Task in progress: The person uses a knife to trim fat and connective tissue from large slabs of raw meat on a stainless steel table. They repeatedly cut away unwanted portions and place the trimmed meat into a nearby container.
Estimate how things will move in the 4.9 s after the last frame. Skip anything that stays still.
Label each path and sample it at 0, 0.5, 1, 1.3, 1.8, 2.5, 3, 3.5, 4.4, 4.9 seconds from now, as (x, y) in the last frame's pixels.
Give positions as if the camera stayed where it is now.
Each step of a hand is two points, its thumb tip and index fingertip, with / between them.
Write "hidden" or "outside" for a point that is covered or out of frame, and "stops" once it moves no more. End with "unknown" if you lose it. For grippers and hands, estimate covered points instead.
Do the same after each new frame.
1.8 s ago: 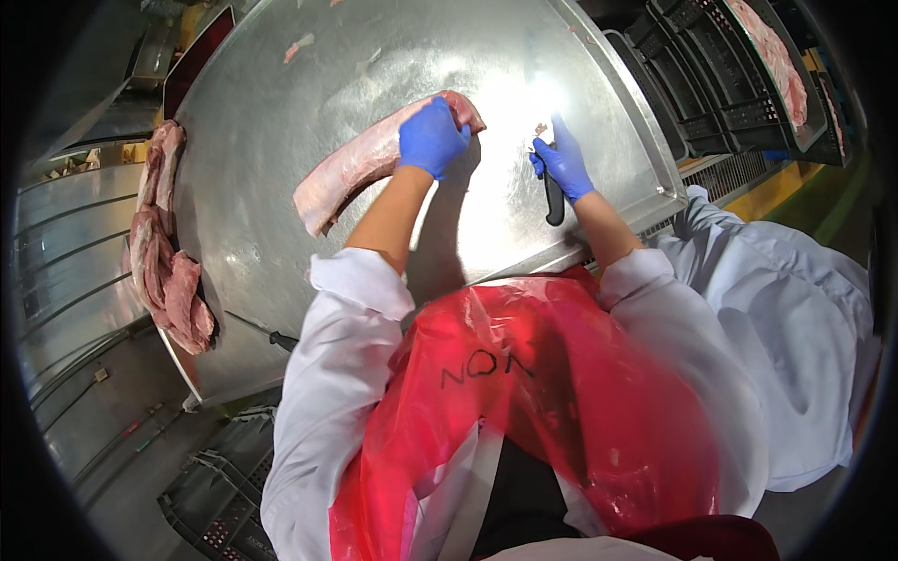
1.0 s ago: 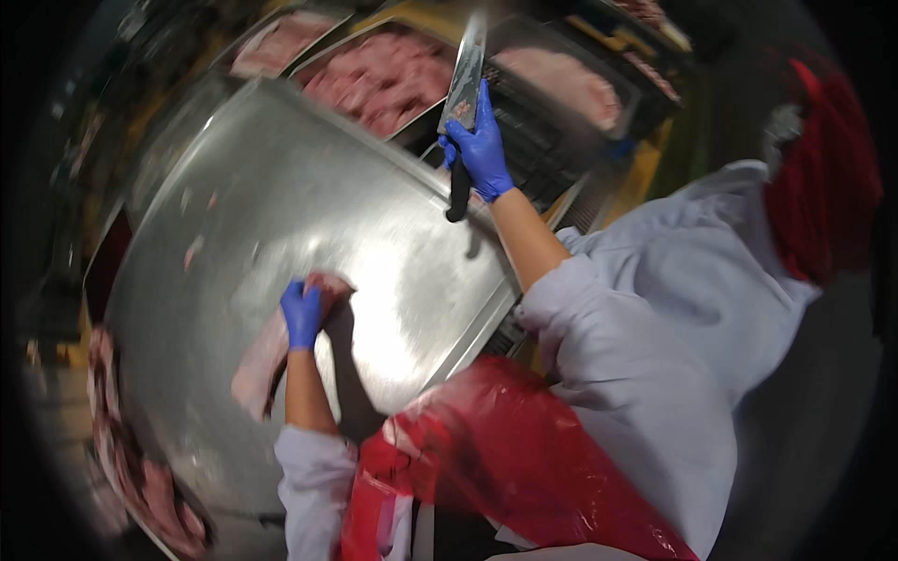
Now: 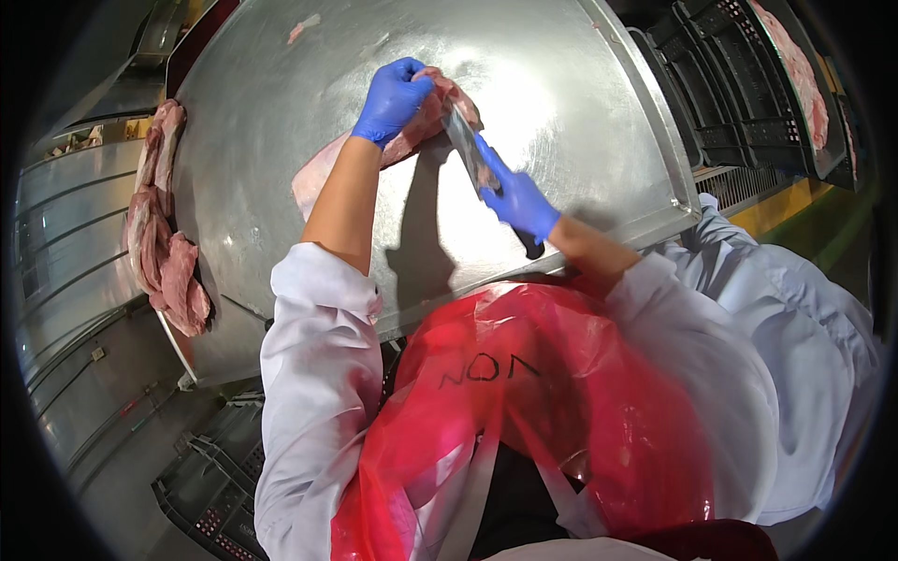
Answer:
large black-handled knife: (484, 175) (431, 115) (418, 188) (390, 194) (351, 160) (320, 240) (442, 241) (582, 200) (583, 184) (513, 35)
long pork loin slab: (389, 144) (370, 145) (386, 139) (382, 137) (384, 132) (353, 159) (357, 139) stops
long strip of fat and meat: hidden (421, 58) (379, 107) (367, 113) (359, 119) (298, 167) (338, 62) (525, 139) (554, 127) (566, 85)
short pink meat offcut: hidden hidden hidden hidden hidden hidden hidden hidden (258, 228) (315, 427)
left hand: (429, 79)/(432, 78) (415, 56)/(419, 54) (443, 63)/(442, 57) (437, 52)/(426, 54) (439, 53)/(428, 60) (384, 38)/(365, 52) (201, 82)/(213, 57) (427, 166)/(409, 138) (256, 250)/(244, 238) (324, 428)/(308, 430)
right hand: (481, 185)/(482, 130) (425, 129)/(418, 88) (399, 163)/(399, 125) (376, 180)/(374, 140) (352, 193)/(342, 151) (324, 253)/(317, 212) (443, 253)/(410, 207) (588, 225)/(584, 173) (578, 195)/(594, 151) (497, 38)/(524, 7)

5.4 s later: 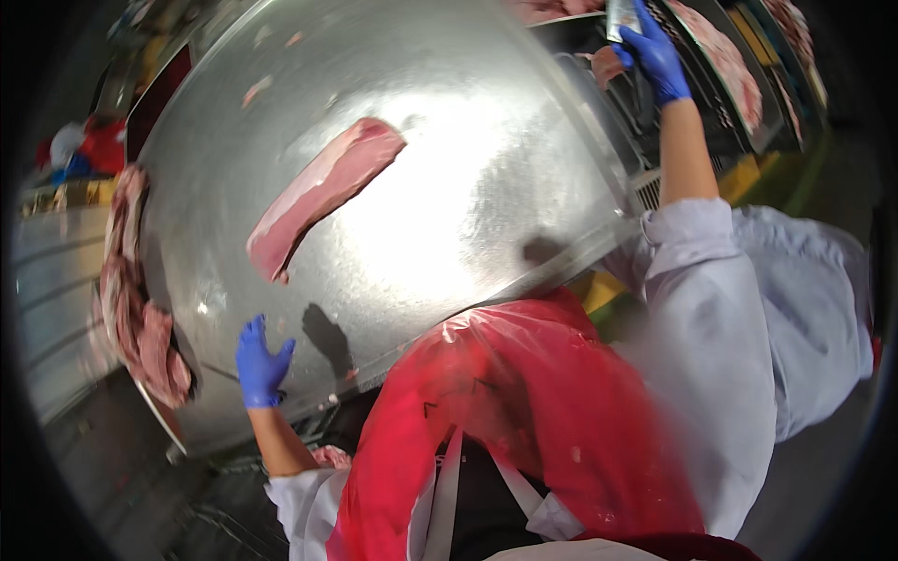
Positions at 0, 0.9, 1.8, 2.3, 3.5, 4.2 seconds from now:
large black-handled knife: (627, 35) (507, 131) (440, 177) (421, 170) (367, 257) (322, 250)
long pork loin slab: (323, 187) (382, 175) (379, 178) (375, 179) (363, 184) (335, 209)
thin strip of silverskin: hidden hidden (407, 112) (409, 104) (336, 172) (260, 265)
left hand: (287, 340)/(258, 318) (421, 122)/(419, 113) (406, 111)/(407, 114) (411, 97)/(407, 106) (392, 76)/(387, 86) (272, 132)/(267, 141)
right hand: (624, 27)/outside (499, 134)/(520, 99) (436, 185)/(435, 140) (418, 176)/(418, 137) (364, 254)/(359, 203) (317, 250)/(312, 214)

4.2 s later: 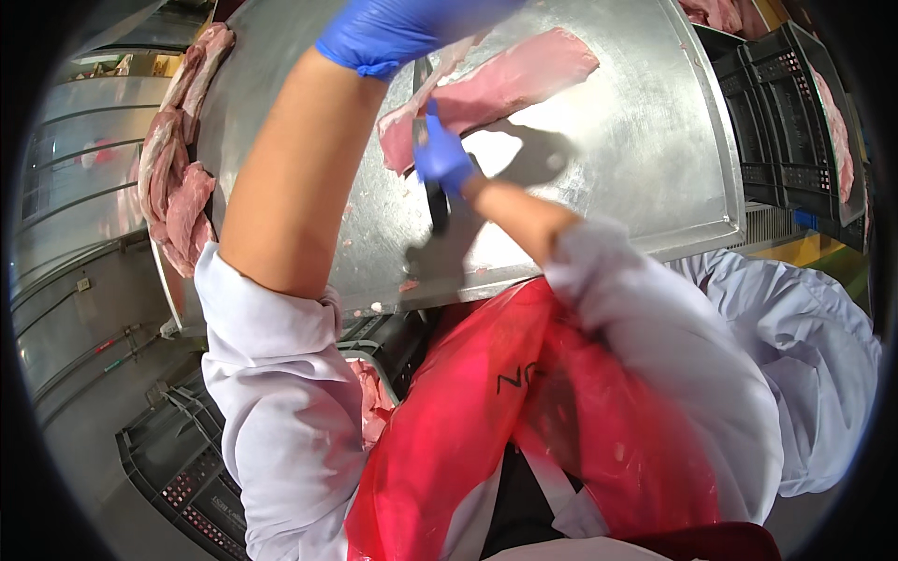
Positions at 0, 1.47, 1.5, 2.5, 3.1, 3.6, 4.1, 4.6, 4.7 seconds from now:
large black-handled knife: (425, 143) (547, 131) (549, 155) (580, 73) (545, 68) (611, 117) (562, 56) (536, 79) (529, 67)
long pork loin slab: (484, 90) (476, 98) (476, 98) (502, 126) (499, 124) stops
left hand: outside (299, 195)/(275, 174) (330, 165)/(309, 144) (524, 45)/(515, 47) (523, 32)/(520, 37) (510, 56)/(494, 58) (498, 51)/(498, 54) (521, 27)/(516, 27) (525, 22)/(522, 24)
right hand: (421, 141)/(427, 102) (545, 139)/(539, 100) (549, 165)/(542, 119) (579, 85)/(592, 50) (548, 80)/(545, 50) (614, 137)/(618, 90) (554, 54)/(569, 24) (539, 82)/(528, 47) (531, 76)/(525, 43)

